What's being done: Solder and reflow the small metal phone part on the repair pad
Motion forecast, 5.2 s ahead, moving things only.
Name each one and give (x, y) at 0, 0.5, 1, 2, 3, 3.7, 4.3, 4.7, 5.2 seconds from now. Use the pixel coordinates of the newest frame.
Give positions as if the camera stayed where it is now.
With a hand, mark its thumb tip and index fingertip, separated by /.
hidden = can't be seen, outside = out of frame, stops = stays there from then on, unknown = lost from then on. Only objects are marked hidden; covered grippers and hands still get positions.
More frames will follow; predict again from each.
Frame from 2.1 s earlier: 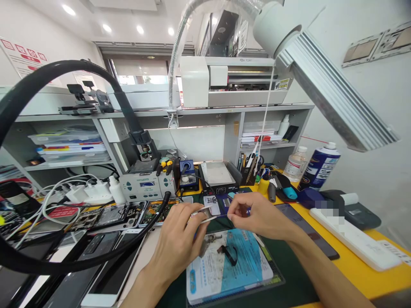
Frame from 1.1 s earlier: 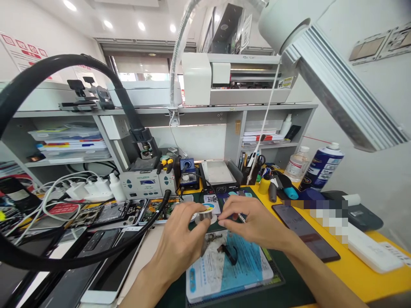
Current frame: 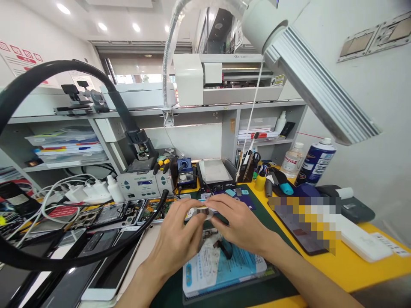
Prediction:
white solder wire spool: (202, 216) (209, 201) (211, 201) (199, 215) (199, 222) stops
round flux tin with yellow and white lid: hidden (181, 215) (174, 211) (175, 237) stops
left hand: (198, 220)/(205, 215) (187, 216)/(185, 210) (186, 212)/(182, 207) (198, 207)/(195, 211) (204, 219)/(204, 213) (195, 219)/(197, 210) (194, 219)/(192, 216) stops
right hand: (214, 215)/(202, 205) (218, 206)/(209, 196) (219, 205)/(212, 194) (211, 219)/(199, 211) (216, 223)/(201, 211) (212, 221)/(200, 215) (213, 221)/(203, 222) (207, 229)/(211, 239) (212, 229)/(215, 239)

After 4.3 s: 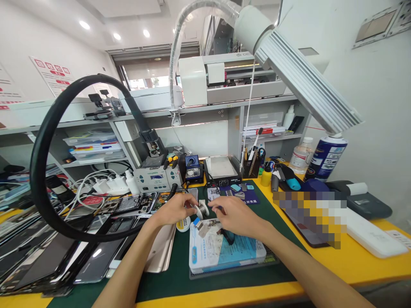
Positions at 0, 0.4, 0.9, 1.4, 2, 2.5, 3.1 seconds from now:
right hand: (216, 210)/(208, 212) (211, 217)/(215, 226) (215, 217)/(218, 226) (216, 220)/(219, 230) (216, 221)/(218, 233) (223, 215)/(228, 224) (224, 213)/(228, 222)

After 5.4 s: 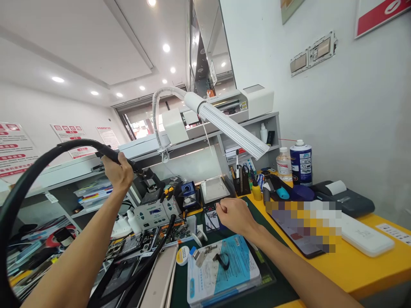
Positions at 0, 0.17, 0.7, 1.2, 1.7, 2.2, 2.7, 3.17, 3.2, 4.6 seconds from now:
hot air gun with black hose: (125, 163) (123, 164) (135, 171) (152, 181) (170, 189) (170, 190) (164, 186) (161, 185) (161, 185) (167, 189)
metal tweezers: hidden hidden (245, 245) (245, 245) (245, 245) (239, 230) (228, 190) (207, 229) (207, 230) (211, 222)
left hand: (124, 152)/(116, 149) (111, 149)/(105, 146) unknown
right hand: (215, 208)/(218, 205) (215, 208)/(218, 204) (215, 206)/(224, 212) (217, 207)/(228, 215) (218, 211)/(229, 218) (230, 223)/(231, 221) (228, 189)/(221, 195) (198, 244)/(205, 248) (198, 244)/(205, 248) (203, 229)/(209, 233)

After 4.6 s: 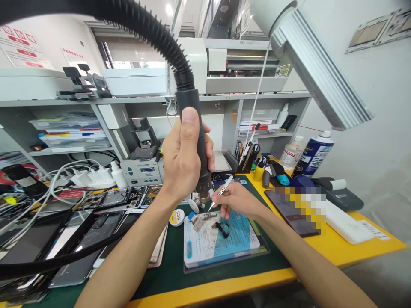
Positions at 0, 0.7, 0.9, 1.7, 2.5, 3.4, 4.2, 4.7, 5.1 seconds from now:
hot air gun with black hose: (196, 144) (207, 171) (200, 171) (201, 173) (200, 175) (201, 177) (195, 174) stops
left hand: (188, 107)/(211, 134) (200, 148)/(216, 161) (193, 149)/(209, 161) (196, 155)/(209, 165) (195, 157)/(207, 166) (195, 159)/(207, 168) (188, 154)/(202, 164) stops

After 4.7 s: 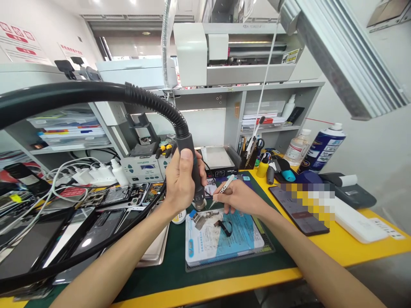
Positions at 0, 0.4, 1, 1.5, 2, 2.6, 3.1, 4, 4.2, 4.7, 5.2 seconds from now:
hot air gun with black hose: (193, 171) (193, 173) (196, 173) (197, 175) (196, 175) (196, 176) (197, 178) (198, 179) (201, 179) (207, 185) (204, 184)
metal tweezers: (223, 190) (226, 193) (224, 198) (224, 198) (223, 197) (224, 198) (223, 199) (224, 199) (225, 197) stops
left hand: (185, 149)/(200, 159) (185, 151)/(200, 161) (189, 154)/(203, 162) (190, 155)/(204, 163) (191, 155)/(204, 163) (190, 155)/(205, 163) (191, 157)/(205, 165) (191, 158)/(207, 165) (192, 157)/(208, 164) (196, 160)/(210, 167) (188, 161)/(205, 167)
right hand: (213, 196)/(215, 201) (216, 202)/(220, 208) (215, 207)/(217, 213) (215, 207)/(217, 213) (211, 207)/(211, 213) (215, 207)/(218, 212) (214, 207)/(215, 212) (214, 208)/(216, 214) (216, 208)/(217, 214) (221, 207)/(220, 213) (221, 206)/(222, 213)

